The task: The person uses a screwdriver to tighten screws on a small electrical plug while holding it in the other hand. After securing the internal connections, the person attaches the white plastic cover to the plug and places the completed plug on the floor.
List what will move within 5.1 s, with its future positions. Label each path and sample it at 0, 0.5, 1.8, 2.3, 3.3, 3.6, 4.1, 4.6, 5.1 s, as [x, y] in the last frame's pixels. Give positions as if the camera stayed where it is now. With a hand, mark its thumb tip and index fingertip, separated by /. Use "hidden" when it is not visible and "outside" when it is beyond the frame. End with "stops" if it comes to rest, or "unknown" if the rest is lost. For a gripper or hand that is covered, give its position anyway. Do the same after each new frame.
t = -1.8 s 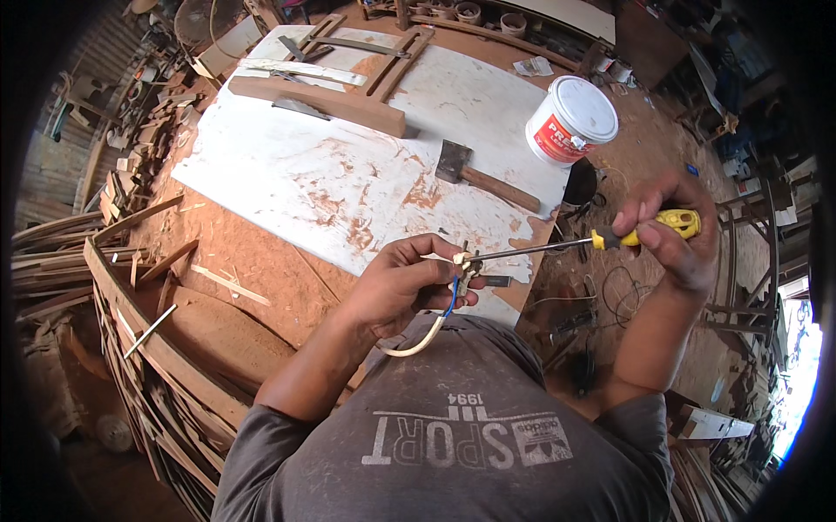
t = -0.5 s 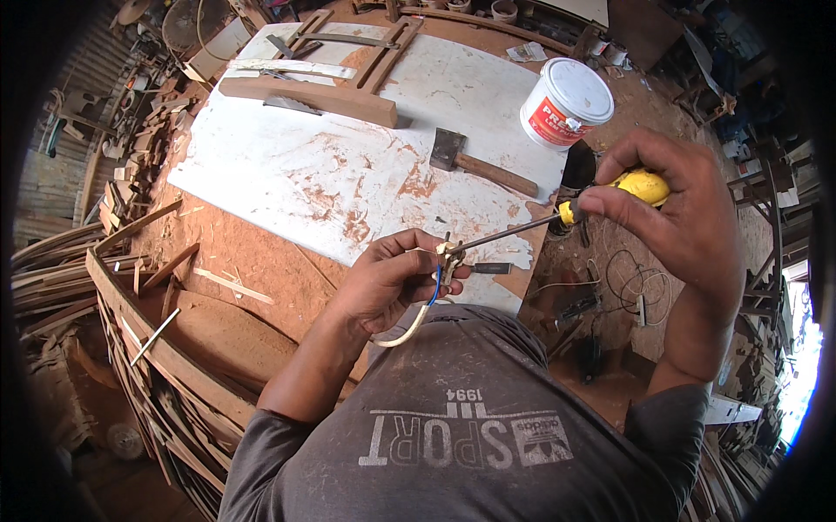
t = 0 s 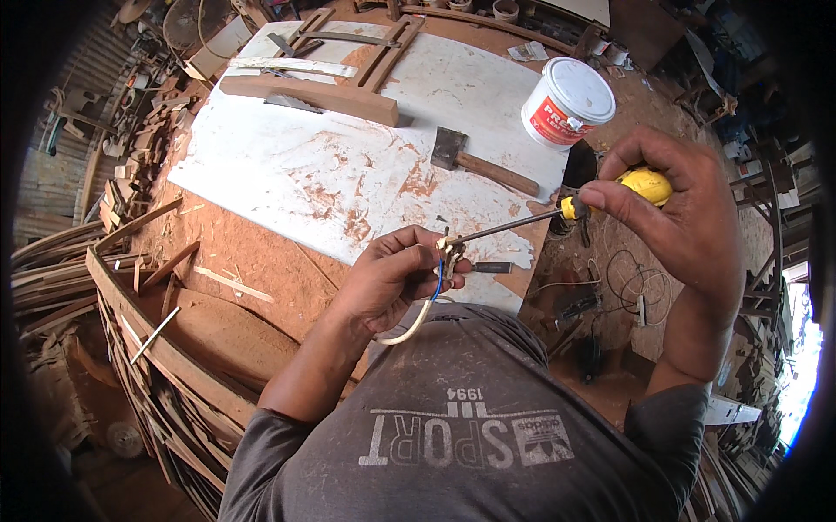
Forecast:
yellow-handled screwdriver: [562, 211] [562, 213] [556, 216] [539, 266] [541, 295] [537, 298] [534, 300] [529, 305] [531, 299]
electrical plug with white cord: [449, 249] [448, 249] [447, 251] [449, 299] [457, 329] stops
left hand: [433, 251]/[446, 246] [434, 249]/[446, 244] [432, 256]/[443, 249] [440, 296]/[447, 297] [449, 321]/[458, 324] stops
right hand: [594, 195]/[618, 186] [598, 204]/[625, 189] [590, 219]/[611, 188] [574, 276]/[581, 244] [563, 299]/[561, 278] [566, 305]/[561, 287] [554, 308]/[559, 291] [557, 308]/[553, 283] [551, 308]/[550, 280]

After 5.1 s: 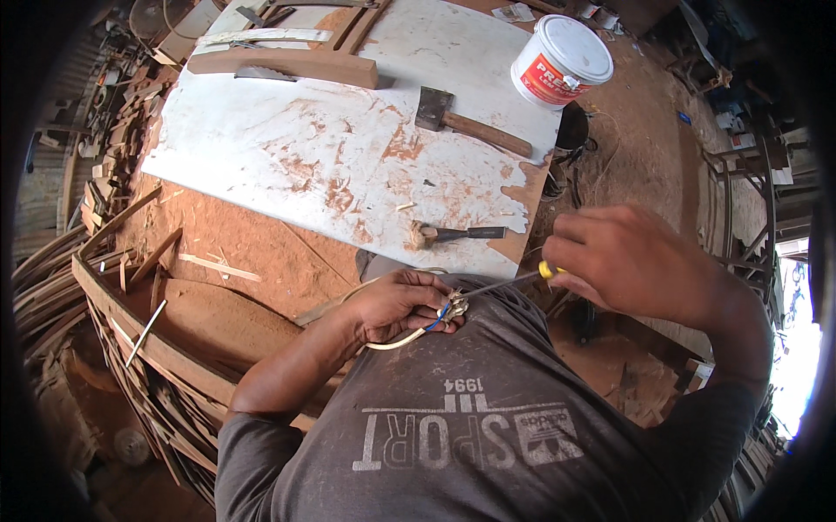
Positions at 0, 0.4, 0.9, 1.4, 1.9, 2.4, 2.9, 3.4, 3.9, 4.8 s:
yellow-handled screwdriver: [536, 273] [529, 284] [538, 273] [531, 286] [536, 276] [531, 278] [529, 272] [530, 278] [529, 283] [532, 302]
left hand: [443, 298]/[452, 297] [447, 301]/[454, 301] [448, 300]/[453, 300] [444, 297]/[453, 298] [443, 297]/[452, 296] [446, 298]/[455, 297] [445, 298]/[453, 297] [446, 302]/[453, 299] [453, 306]/[457, 301] [454, 313]/[455, 312]
right hand: [558, 284]/[555, 252] [560, 287]/[556, 253] [561, 282]/[566, 263] [563, 295]/[566, 271] [554, 280]/[564, 263] [555, 283]/[562, 265] [556, 277]/[565, 255] [565, 278]/[564, 256] [576, 293]/[558, 269] [566, 308]/[546, 294]

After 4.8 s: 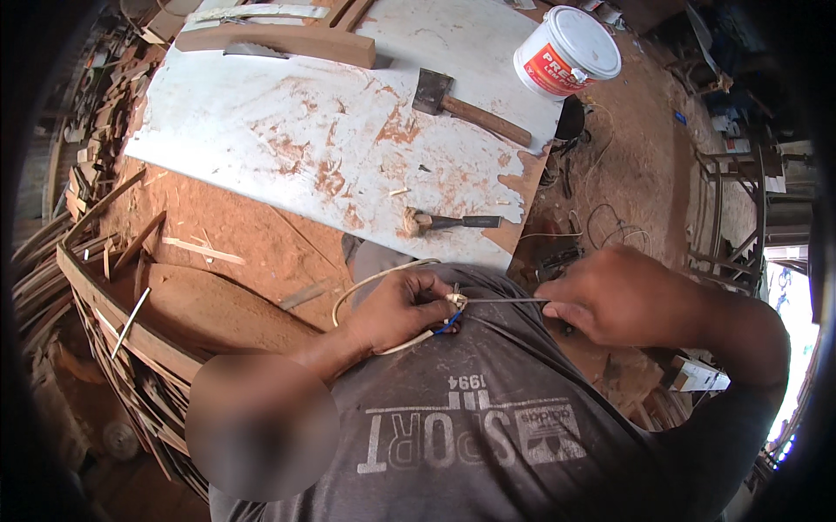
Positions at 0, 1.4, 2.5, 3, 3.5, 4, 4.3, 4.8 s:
yellow-handled screwdriver: [536, 300] [466, 182] [452, 141] [453, 140] [438, 138] [455, 133] [457, 126] [442, 135]
electrical plug with white cord: [456, 301] [384, 184] [393, 189] [394, 190] [392, 188] [391, 178] [396, 181] [404, 188]
left hand: [451, 307]/[452, 305] [370, 205]/[359, 168] [372, 205]/[364, 169] [364, 205]/[360, 165] [360, 203]/[368, 161] [368, 193]/[370, 160] [367, 190]/[378, 158] [376, 201]/[376, 166]
right hand: [570, 308]/[549, 293] [429, 237]/[432, 229] [441, 220]/[453, 217] [441, 218]/[454, 222] [433, 217]/[448, 219] [436, 210]/[443, 205] [443, 202]/[447, 195] [454, 208]/[458, 201]

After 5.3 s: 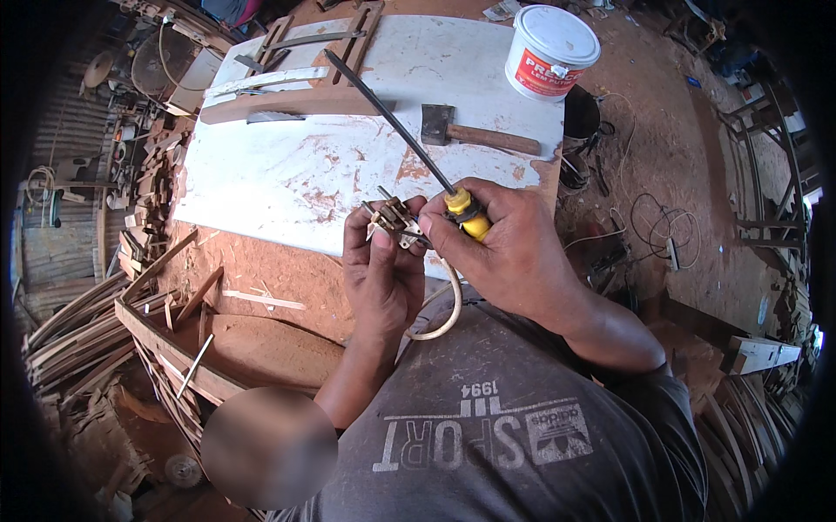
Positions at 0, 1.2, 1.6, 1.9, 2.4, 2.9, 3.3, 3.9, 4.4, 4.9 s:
yellow-handled screwdriver: [423, 157] [508, 161] [530, 185] [475, 221] [524, 222] [510, 191] [516, 224] [513, 231] [484, 176] [495, 144]
electrical plug with white cord: [395, 219] [435, 202] [442, 206] [448, 210] [440, 215] [440, 219] [450, 229] [465, 236] [388, 171] [381, 174]
left hand: [372, 235]/[371, 203] [445, 220]/[418, 184] [446, 226]/[428, 192] [450, 230]/[436, 204] [442, 237]/[420, 205] [450, 240]/[420, 208] [453, 246]/[434, 213] [469, 253]/[437, 225] [394, 183]/[375, 153] [372, 191]/[378, 151]
right hand: [432, 220]/[446, 220] [464, 239]/[475, 209] [491, 224]/[494, 205] [479, 237]/[476, 211] [481, 238]/[482, 211] [490, 242]/[493, 233] [479, 251]/[476, 225] [488, 227]/[492, 247] [425, 223]/[436, 197] [427, 194]/[430, 179]

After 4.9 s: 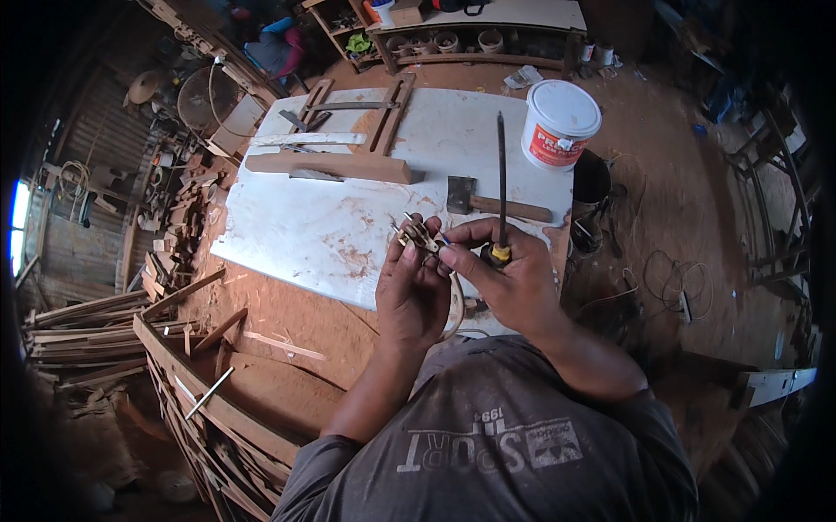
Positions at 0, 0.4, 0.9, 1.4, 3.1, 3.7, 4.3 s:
yellow-handled screwdriver: [503, 215] [467, 212] [443, 215] [447, 204] [452, 219] [449, 221] [462, 210]
electrical plug with white cord: [417, 236] [427, 247] [433, 249] [437, 253] [454, 261] [455, 262] [449, 267]
left hand: [408, 249]/[414, 218] [422, 263]/[419, 224] [428, 269]/[425, 229] [430, 264]/[441, 233] [434, 263]/[454, 240] [439, 267]/[455, 243] [435, 278]/[435, 241]
right hand: [451, 254]/[454, 242] [462, 259]/[476, 253] [465, 260]/[477, 243] [471, 256]/[487, 248] [489, 272]/[500, 242] [489, 270]/[500, 251] [489, 263]/[500, 253]

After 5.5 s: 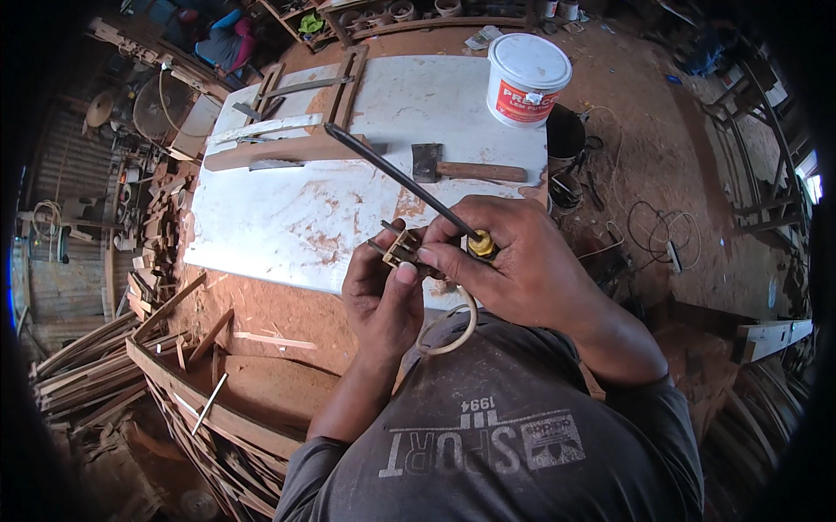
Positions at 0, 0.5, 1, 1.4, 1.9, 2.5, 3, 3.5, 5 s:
yellow-handled screwdriver: [431, 202] [485, 191] [494, 196] [485, 212] [526, 228] [512, 237] [503, 241] [453, 246] [470, 244]
electrical plug with white cord: [402, 247] [414, 240] [417, 232] [406, 237] [401, 239] [399, 244] [399, 246] [419, 249] [433, 263]
left hand: [399, 274]/[385, 232] [432, 265]/[407, 216] [433, 248]/[419, 212] [418, 252]/[410, 220] [414, 250]/[407, 223] [414, 253]/[408, 230] [413, 255]/[408, 233] [431, 258]/[426, 241] [437, 269]/[442, 271]
right hand: [434, 257]/[444, 243] [436, 243]/[442, 244] [451, 241]/[451, 241] [508, 251]/[490, 216] [571, 242]/[546, 214] [568, 246]/[536, 219] [561, 251]/[527, 227] [528, 237]/[518, 217] [491, 234]/[499, 219]

